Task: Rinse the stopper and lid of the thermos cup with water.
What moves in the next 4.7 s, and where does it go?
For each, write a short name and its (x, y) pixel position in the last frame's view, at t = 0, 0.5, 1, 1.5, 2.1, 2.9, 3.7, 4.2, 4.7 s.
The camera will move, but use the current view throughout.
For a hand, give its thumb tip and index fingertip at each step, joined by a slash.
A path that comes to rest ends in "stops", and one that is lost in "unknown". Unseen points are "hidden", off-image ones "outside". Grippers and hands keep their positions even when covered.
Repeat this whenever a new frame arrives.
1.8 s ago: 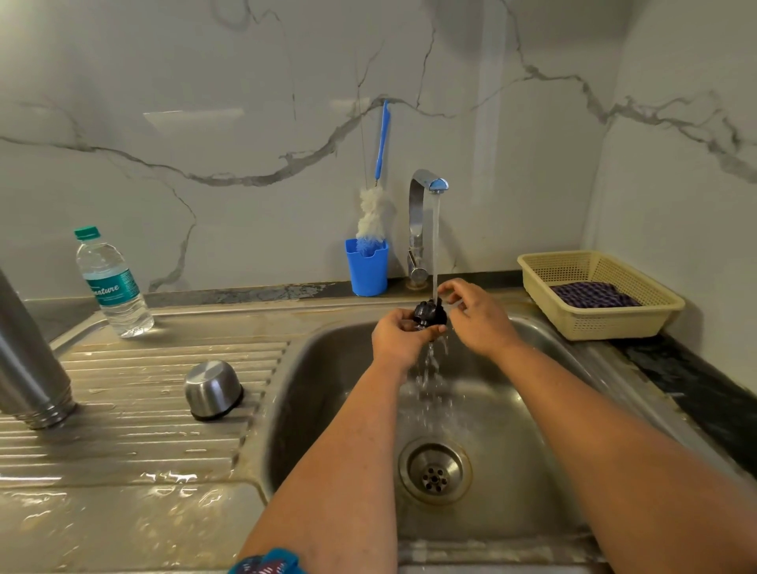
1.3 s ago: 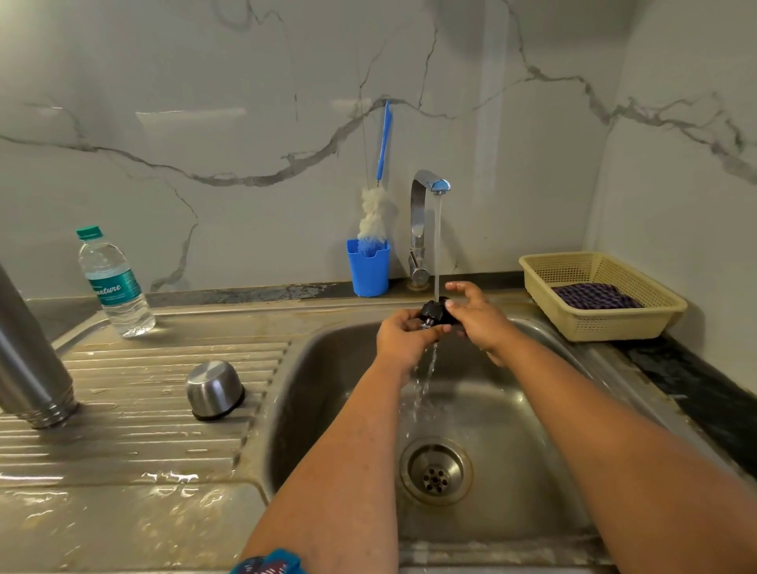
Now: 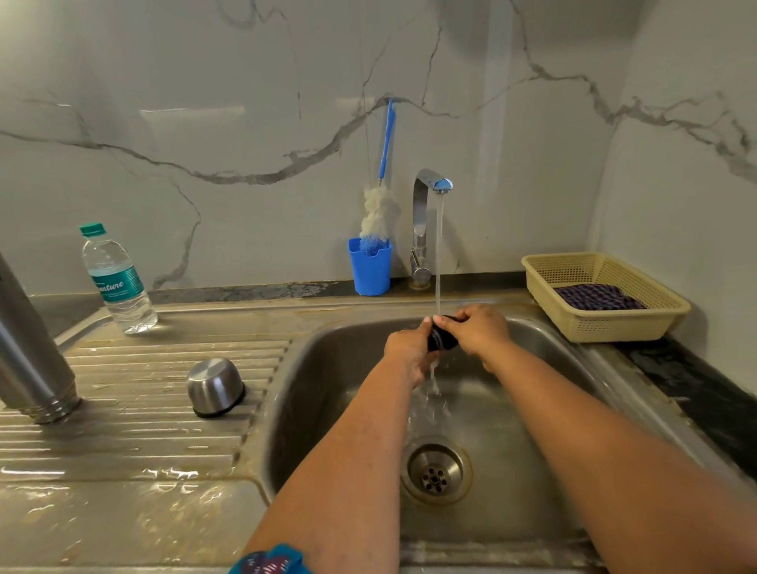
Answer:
black thermos stopper: (441, 336) (431, 326) (429, 325) (439, 321) (440, 323) (453, 318) (437, 329) (441, 337) (448, 345)
left hand: (428, 320)/(433, 332) (415, 323)/(423, 330) (422, 321)/(432, 328) (405, 329)/(422, 344) (436, 317)/(433, 321) (434, 322)/(438, 314) (420, 327)/(429, 334) (428, 335)/(436, 338) (440, 334)/(448, 340)
right hand: (440, 311)/(450, 323) (439, 310)/(437, 302) (429, 318)/(434, 306) (434, 329)/(443, 304) (445, 305)/(446, 318) (449, 307)/(464, 308) (430, 330)/(437, 310) (441, 312)/(439, 337) (447, 340)/(449, 328)

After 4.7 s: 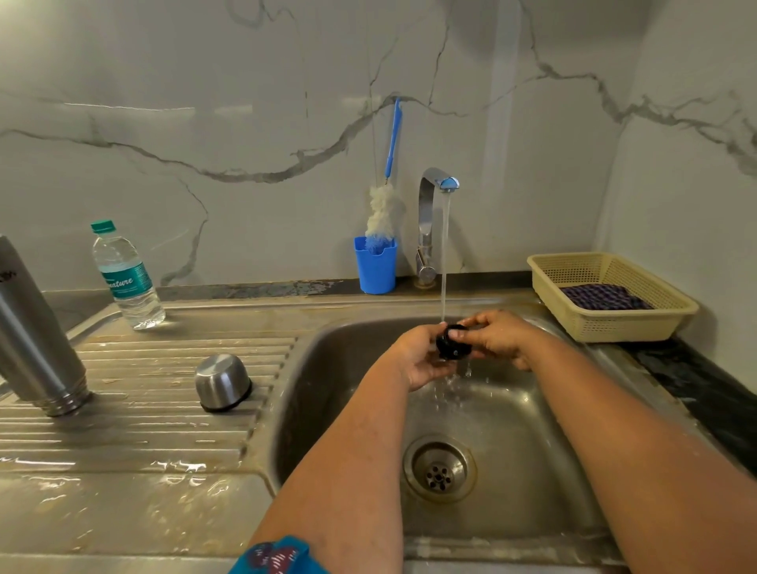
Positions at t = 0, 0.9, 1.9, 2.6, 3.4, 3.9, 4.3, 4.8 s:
black thermos stopper: (453, 343) (422, 359) (417, 344) (466, 390) (502, 301) (400, 383) (190, 395) (124, 384)
left hand: (445, 333)/(453, 339) (424, 352)/(403, 362) (438, 325)/(412, 334) (423, 376)/(392, 383) (430, 345)/(417, 352) (374, 359)/(376, 369) (150, 396)/(168, 397) (45, 410)/(54, 406)
right hand: (452, 339)/(454, 326) (461, 362)/(455, 367) (434, 361)/(433, 324) (456, 443)/(457, 395) (464, 333)/(492, 285) (374, 423)/(394, 361) (158, 419)/(182, 360) (103, 405)/(130, 359)

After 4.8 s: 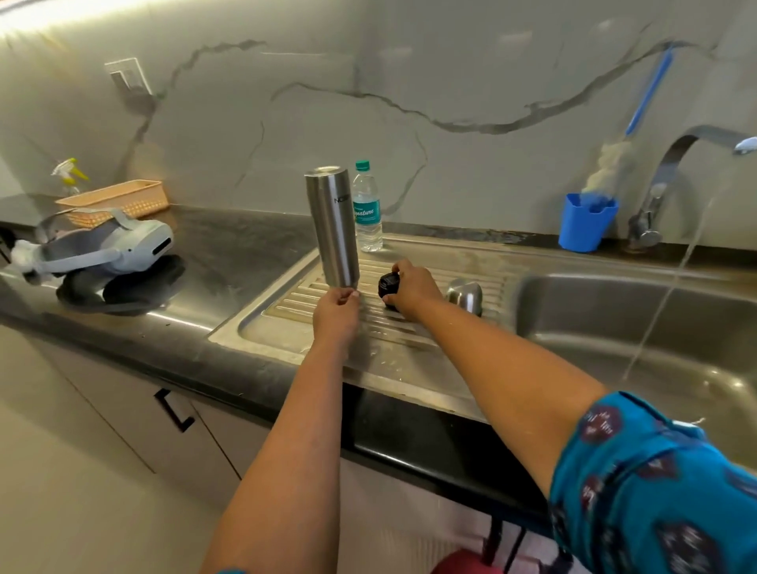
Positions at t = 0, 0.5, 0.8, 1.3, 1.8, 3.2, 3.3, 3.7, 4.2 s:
steel thermos lid: (466, 298) (466, 298) (511, 290) (680, 284) (680, 285) (670, 287) (671, 284) (669, 282) (676, 281)
left hand: (355, 294)/(360, 292) (375, 288)/(372, 286) (468, 279)/(462, 278) (658, 279)/(658, 287) (673, 275)/(687, 279) (658, 270)/(675, 279) (653, 271)/(667, 279) (656, 269)/(669, 276) (662, 276)/(673, 277)
right hand: (384, 299)/(396, 270) (434, 294)/(437, 268) (509, 293)/(509, 267) (684, 275)/(689, 271) (689, 258)/(678, 265) (680, 264)/(672, 262) (672, 272)/(664, 263) (678, 264)/(671, 259) (695, 257)/(682, 263)

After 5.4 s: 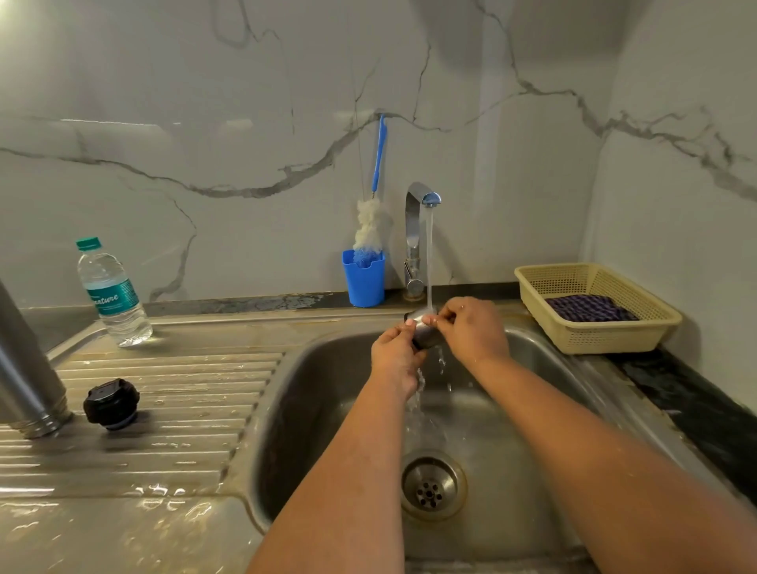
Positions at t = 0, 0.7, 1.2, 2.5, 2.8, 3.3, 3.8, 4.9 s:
left hand: (415, 324)/(422, 324) (417, 319)/(435, 330) (419, 322)/(425, 327) (425, 326)/(423, 347) (424, 327)/(423, 339) (422, 324)/(417, 340) (420, 327)/(424, 340) (400, 334)/(411, 356)
right hand: (430, 312)/(439, 318) (424, 334)/(436, 320) (450, 341)/(421, 327) (427, 342)/(416, 338) (430, 351)/(419, 340) (429, 360)/(414, 341) (424, 351)/(415, 338) (424, 344)/(415, 340)

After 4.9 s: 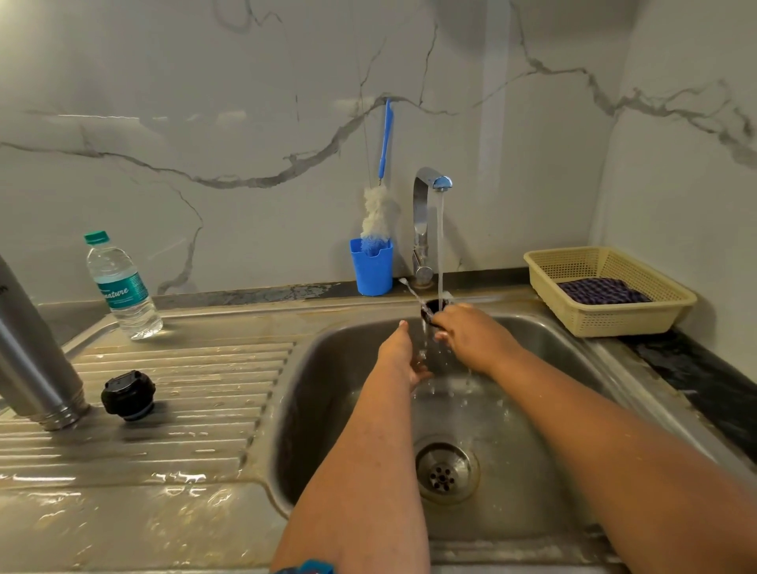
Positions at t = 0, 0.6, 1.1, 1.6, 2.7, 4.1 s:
steel thermos lid: (436, 316) (440, 322) (436, 319) (443, 317) (406, 323) (446, 388)
left hand: (411, 321)/(421, 343) (434, 317)/(436, 324) (418, 312)/(435, 327) (434, 311)/(443, 325) (419, 324)/(388, 310) (446, 390)/(433, 357)
right hand: (436, 331)/(426, 327) (432, 345)/(428, 333) (433, 327)/(425, 324) (442, 313)/(437, 315) (432, 262)/(410, 254) (433, 437)/(444, 364)

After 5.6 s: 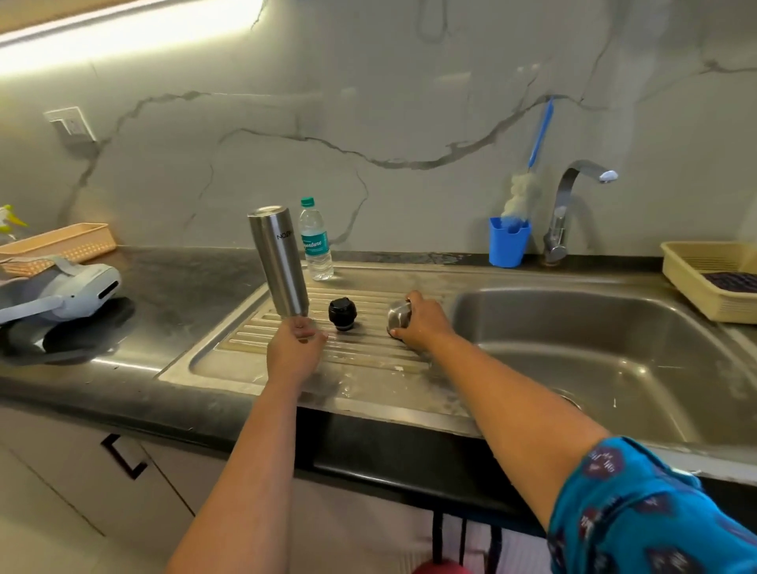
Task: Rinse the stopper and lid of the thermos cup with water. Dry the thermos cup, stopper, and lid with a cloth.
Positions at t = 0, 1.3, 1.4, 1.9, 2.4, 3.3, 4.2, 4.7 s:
steel thermos body: (280, 264) (539, 214) (572, 240) (638, 313) (589, 320) (592, 295) (583, 289) (575, 289)
purple checked cloth: (732, 282) (732, 282) (732, 282) (732, 282) (722, 281) outside (660, 285) (653, 287)
left hand: (322, 331)/(306, 322) (488, 250)/(507, 194) (531, 253)/(507, 208) (598, 275)/(583, 299) (556, 285)/(539, 303) (554, 274)/(538, 290) (533, 272)/(533, 282) (523, 269)/(522, 279)
right hand: (387, 332)/(405, 300) (538, 217)/(546, 208) (616, 235)/(617, 228) (719, 342)/(725, 361) (721, 279)/(737, 265) outside (634, 328)/(657, 247) (628, 324)/(646, 246)

